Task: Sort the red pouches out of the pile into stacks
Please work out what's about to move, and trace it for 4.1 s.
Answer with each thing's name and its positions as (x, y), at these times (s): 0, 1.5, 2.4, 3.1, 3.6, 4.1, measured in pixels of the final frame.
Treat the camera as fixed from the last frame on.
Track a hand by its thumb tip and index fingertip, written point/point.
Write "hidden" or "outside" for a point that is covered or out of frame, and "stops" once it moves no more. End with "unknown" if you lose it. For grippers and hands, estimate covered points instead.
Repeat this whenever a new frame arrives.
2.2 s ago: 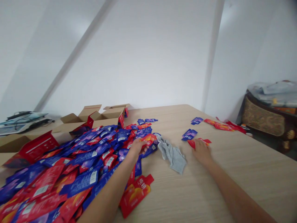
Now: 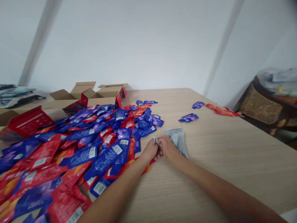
grey cloth: (177, 141) (187, 136) (176, 164) (180, 137) (194, 139) (172, 146)
red pouch: (159, 152) (158, 140) (139, 121) stops
blue pouch: (189, 118) (189, 118) (165, 130) (169, 134) (171, 137) hidden
left hand: (162, 143)/(164, 146) (151, 133)/(148, 128) (156, 137)/(156, 132) (168, 149)/(170, 144) (164, 142)/(167, 146) (164, 148)/(163, 150)
right hand: (164, 145)/(159, 144) (170, 135)/(169, 136) (163, 150)/(161, 142) (173, 141)/(166, 136) (187, 132)/(182, 128) (165, 147)/(157, 138)

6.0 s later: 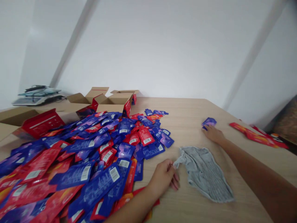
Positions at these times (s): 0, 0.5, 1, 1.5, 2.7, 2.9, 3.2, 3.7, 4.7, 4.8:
grey cloth: (204, 172) (202, 186) (219, 183) (213, 178) (212, 167) (204, 188) (221, 177) (228, 150) stops
blue pouch: (209, 123) (181, 145) (183, 148) (187, 176) (182, 166) (182, 167) (181, 169) hidden hidden hidden
red pouch: (239, 128) (239, 128) (239, 128) (239, 128) (239, 128) (239, 128) (239, 128) (239, 128) (217, 127) (215, 127)
red pouch: (259, 139) (259, 139) (259, 139) (259, 139) (259, 139) (259, 139) (259, 139) (259, 139) (244, 134) (242, 134)
left hand: (178, 166)/(177, 170) (170, 164)/(172, 163) (187, 165)/(184, 153) (182, 194)/(190, 186) (182, 172)/(184, 178) unknown
right hand: (203, 129)/(204, 126) (176, 160)/(176, 148) (208, 160)/(200, 150) (183, 163)/(178, 154) (210, 157)/(202, 147) (178, 169)/(171, 157) (190, 160)/(187, 150) (208, 145)/(210, 138) unknown

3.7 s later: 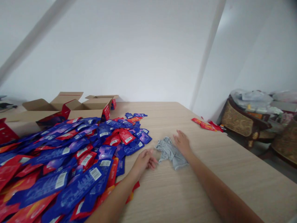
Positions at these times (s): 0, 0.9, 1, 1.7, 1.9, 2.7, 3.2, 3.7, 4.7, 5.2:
grey cloth: (171, 152) (171, 152) (171, 152) (179, 183) (185, 160) (168, 153) (177, 153) (158, 157) (167, 160) (167, 160)
red pouch: (198, 121) (183, 123) (182, 123) (158, 145) (161, 143) (151, 163) (156, 157) (147, 155) (123, 148) (130, 167)
red pouch: (207, 127) (196, 124) (195, 124) (165, 144) (165, 144) (165, 144) (165, 144) (165, 144) (162, 133) (149, 136)
left hand: (153, 149)/(153, 153) (156, 154)/(157, 157) (155, 154)/(157, 156) (153, 158)/(154, 147) (159, 152)/(159, 143) (152, 168)/(153, 161) (151, 163)/(151, 161) unknown

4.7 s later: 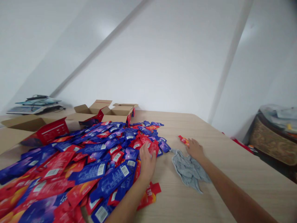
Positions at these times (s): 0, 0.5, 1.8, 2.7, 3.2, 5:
grey cloth: (189, 170) (189, 170) (177, 176) (188, 171) (189, 172) hidden
red pouch: (154, 148) (162, 165) stops
red pouch: (184, 141) (176, 141) (174, 171) (183, 170) (184, 178) (183, 178)
left hand: (154, 151)/(151, 145) (164, 154)/(162, 150) (175, 176)/(175, 170) (173, 182)/(176, 182) (171, 183)/(175, 181) (182, 187)/(181, 172)
right hand: (188, 147)/(188, 141) (180, 144)/(177, 145) (177, 170)/(169, 162) (182, 169)/(174, 160) (188, 163)/(181, 157) unknown

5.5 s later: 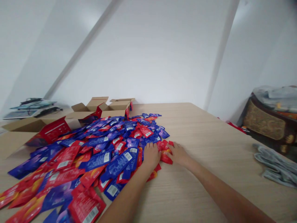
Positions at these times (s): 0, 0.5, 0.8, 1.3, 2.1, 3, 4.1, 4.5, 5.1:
red pouch: (153, 173) (153, 173) (153, 173) (153, 173) (153, 173) (153, 173) (145, 169) (153, 162) (167, 154)
stack of red pouches: hidden (165, 152) (167, 150) (167, 151) (162, 152) (154, 149) (148, 144) (148, 146) (166, 156)
left hand: (160, 151)/(158, 146) (165, 149)/(166, 145) (166, 151)/(166, 145) (162, 142)/(165, 142) (162, 147)/(163, 145) (151, 143)/(155, 143) (150, 141)/(147, 136) (150, 141)/(148, 139) (168, 151)/(168, 148)

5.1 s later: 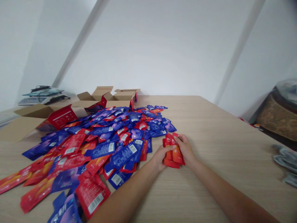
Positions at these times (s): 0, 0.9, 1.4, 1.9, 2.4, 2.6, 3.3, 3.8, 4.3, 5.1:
stack of red pouches: (173, 151) (166, 144) (166, 145) (171, 141) (173, 138) (174, 137) (178, 135) (177, 136) (181, 134) (180, 135)
red pouch: hidden hidden hidden (142, 125) (145, 118) (146, 117) (172, 135) hidden hidden hidden
red pouch: hidden hidden hidden hidden hidden hidden (145, 125) (145, 119) (171, 137) (175, 136)
left hand: (175, 146)/(175, 142) (159, 134)/(162, 132) (164, 136)/(165, 134) (156, 130)/(155, 127) (147, 126)/(147, 125) (145, 124)/(146, 125) (167, 134)/(170, 137) (144, 127)/(146, 125) (165, 135)/(170, 136) (165, 139)/(175, 132)
right hand: (175, 137)/(176, 136) (167, 142)/(164, 139) (166, 147)/(162, 142) (169, 142)/(166, 138) (172, 139)/(169, 136) (173, 136)/(170, 135) (178, 133)/(175, 131) (177, 134)/(175, 132) (185, 131)/(182, 128) (183, 133)/(182, 129)

